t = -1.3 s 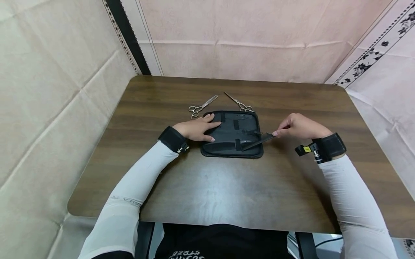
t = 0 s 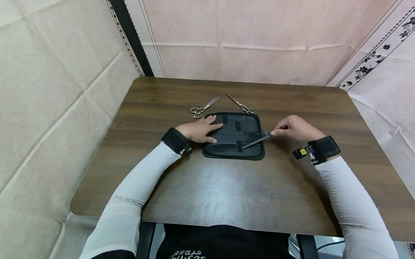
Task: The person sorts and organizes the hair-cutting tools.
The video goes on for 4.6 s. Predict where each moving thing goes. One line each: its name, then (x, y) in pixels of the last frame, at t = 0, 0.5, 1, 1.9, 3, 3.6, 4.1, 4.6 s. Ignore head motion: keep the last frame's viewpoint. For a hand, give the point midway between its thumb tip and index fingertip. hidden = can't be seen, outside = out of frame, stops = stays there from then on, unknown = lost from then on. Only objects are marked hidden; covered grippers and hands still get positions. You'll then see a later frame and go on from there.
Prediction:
black hair comb: (264, 138) (266, 146) (266, 150) (258, 151) (256, 150) stops
right hand: (271, 135) (275, 148) (273, 154) (266, 156) (263, 155) (262, 154) (261, 154) (270, 157)

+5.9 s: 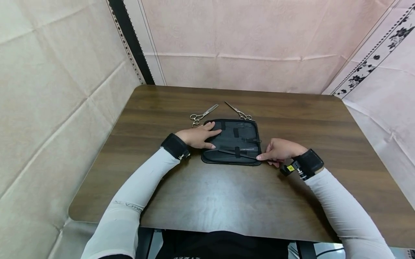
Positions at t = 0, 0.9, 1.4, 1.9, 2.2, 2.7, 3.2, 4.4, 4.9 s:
black hair comb: (247, 154) (244, 153) (244, 153) (243, 153) (243, 152) (241, 152) (239, 151) (233, 149) (233, 149)
right hand: (264, 162) (260, 161) (262, 161) (265, 162) (263, 161) (261, 161) (260, 160) (252, 156) (257, 156)

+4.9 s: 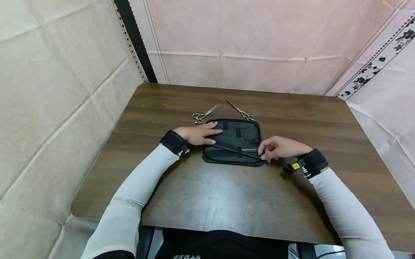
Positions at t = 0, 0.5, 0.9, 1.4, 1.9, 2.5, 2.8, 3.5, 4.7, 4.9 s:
right hand: (259, 157) (262, 161) (262, 160) (262, 159) (262, 159) (262, 159) (262, 157) (260, 157) (259, 151) (260, 146)

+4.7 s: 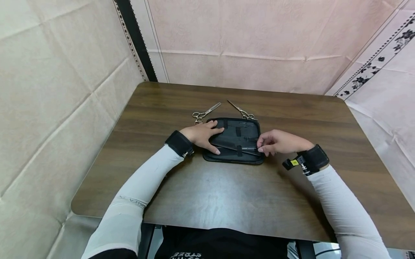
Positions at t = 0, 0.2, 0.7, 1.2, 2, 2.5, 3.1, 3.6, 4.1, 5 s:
silver hair-cutting scissors: (241, 112) (241, 112) (241, 112) (241, 112) (240, 111) (240, 111) (245, 112) (257, 116) (273, 122) (285, 116)
right hand: (259, 150) (260, 145) (261, 126) (254, 113) (246, 115) (247, 119) (253, 120) (266, 123) (283, 128) (298, 124)

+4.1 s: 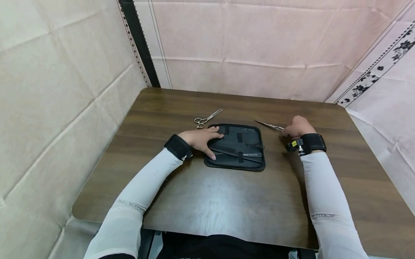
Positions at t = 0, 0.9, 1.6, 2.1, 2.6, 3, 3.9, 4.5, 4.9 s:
silver hair-cutting scissors: (274, 127) (285, 123) (275, 137) (274, 137) (271, 137) (267, 137) (262, 137) (258, 138) (255, 138)
right hand: (284, 134) (298, 130) (291, 138) (289, 139) (285, 139) (281, 139) (274, 140) (271, 142) (268, 142)

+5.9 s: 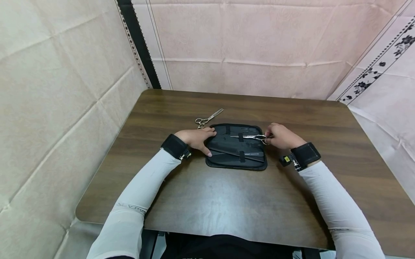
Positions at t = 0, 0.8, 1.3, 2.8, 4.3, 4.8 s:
silver hair-cutting scissors: (251, 137) (247, 136) (247, 136) (244, 136) (238, 136) (237, 136)
right hand: (265, 140) (262, 137) (261, 138) (257, 138) (250, 138) (250, 138)

